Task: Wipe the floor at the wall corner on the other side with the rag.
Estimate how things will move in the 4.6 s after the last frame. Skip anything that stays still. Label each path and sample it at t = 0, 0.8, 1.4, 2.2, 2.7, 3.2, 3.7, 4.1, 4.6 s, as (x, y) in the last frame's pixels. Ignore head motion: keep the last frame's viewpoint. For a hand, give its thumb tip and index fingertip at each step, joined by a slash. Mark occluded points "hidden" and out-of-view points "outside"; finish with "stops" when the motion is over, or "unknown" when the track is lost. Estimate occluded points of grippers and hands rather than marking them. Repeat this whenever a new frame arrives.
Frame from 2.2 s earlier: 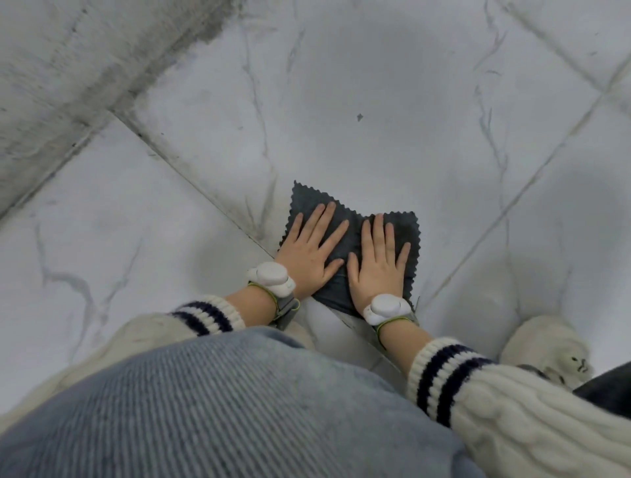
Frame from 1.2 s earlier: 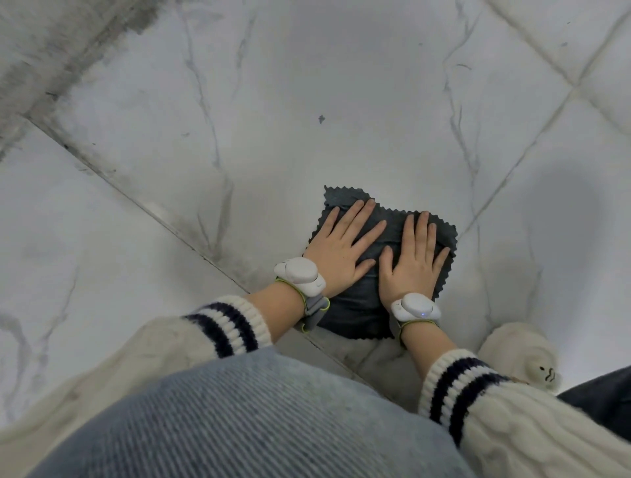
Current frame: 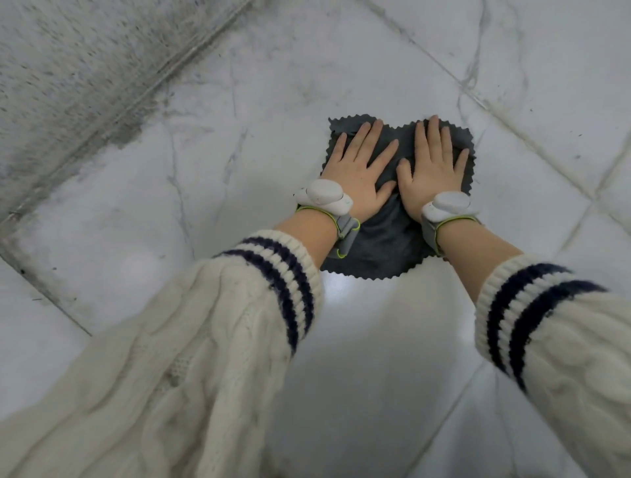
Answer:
dark gray rag with zigzag edges: (396, 195) (387, 175) (390, 174) (343, 86) (377, 102) (339, 82) (336, 159) (334, 258) (305, 344)
left hand: (389, 180)/(393, 139) (381, 146)/(384, 103) (438, 184)/(431, 130) (382, 86)/(361, 37) (423, 105)/(405, 54) (375, 89)/(354, 37) (373, 189)/(357, 131) (370, 293)/(355, 229) (333, 367)/(314, 304)
right hand: (405, 160)/(423, 122) (462, 192)/(477, 167) (473, 174)/(480, 151) (467, 176)/(476, 150) (464, 180)/(478, 151) (462, 180)/(475, 152) (463, 180)/(477, 151) (424, 197)/(436, 172) (314, 303)/(320, 271)

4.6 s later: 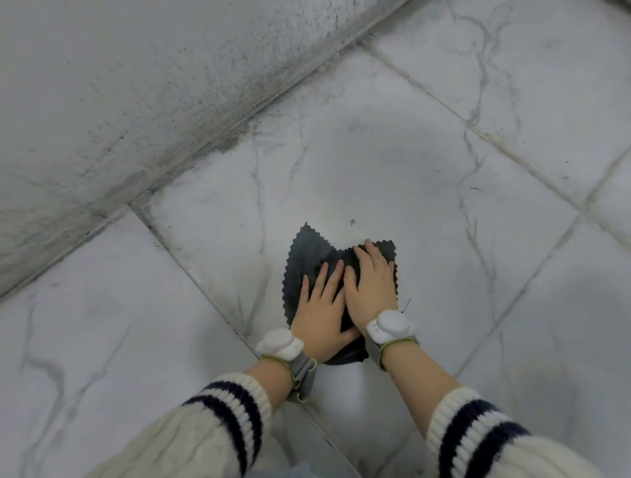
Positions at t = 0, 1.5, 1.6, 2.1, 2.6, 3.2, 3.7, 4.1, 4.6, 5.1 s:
dark gray rag with zigzag edges: (341, 299) (318, 230) (318, 242) (317, 315) (322, 326) (345, 301) (416, 223) (488, 214) (497, 261) (437, 307)
left hand: (363, 318)/(350, 268) (307, 213)/(294, 181) (308, 225)/(296, 191) (307, 295)/(294, 259) (312, 308)/(298, 270) (339, 268)/(325, 232) (416, 195)/(406, 163) (489, 192)/(484, 162) (496, 246)/(502, 214) (433, 297)/(443, 263)
right hand: (351, 265)/(356, 244) (317, 217)/(324, 188) (318, 231)/(324, 201) (318, 307)/(325, 283) (322, 317)/(331, 283) (348, 269)/(361, 236) (424, 195)/(437, 168) (500, 194)/(515, 170) (507, 254)/(525, 234) (442, 306)/(463, 284)

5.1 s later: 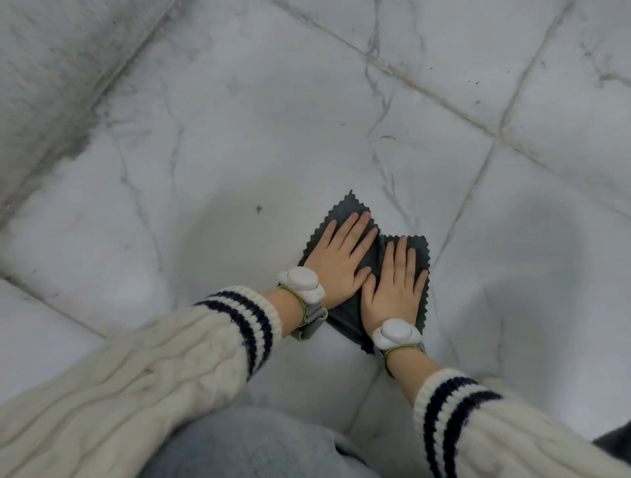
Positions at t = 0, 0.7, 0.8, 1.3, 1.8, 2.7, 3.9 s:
dark gray rag with zigzag edges: (369, 276) (267, 353) (247, 351) (172, 290) (219, 187) (416, 143) (284, 255)
left hand: (364, 267)/(368, 229) (257, 347)/(250, 305) (236, 344)/(224, 305) (158, 276)/(122, 250) (208, 172)/(176, 144) (412, 127)/(402, 92) (276, 243)/(263, 206)
right hand: (373, 275)/(391, 245) (268, 353)/(287, 314) (249, 349)/(267, 309) (167, 274)/(165, 233) (215, 168)/(215, 130) (422, 129)/(436, 98) (287, 253)/(299, 221)

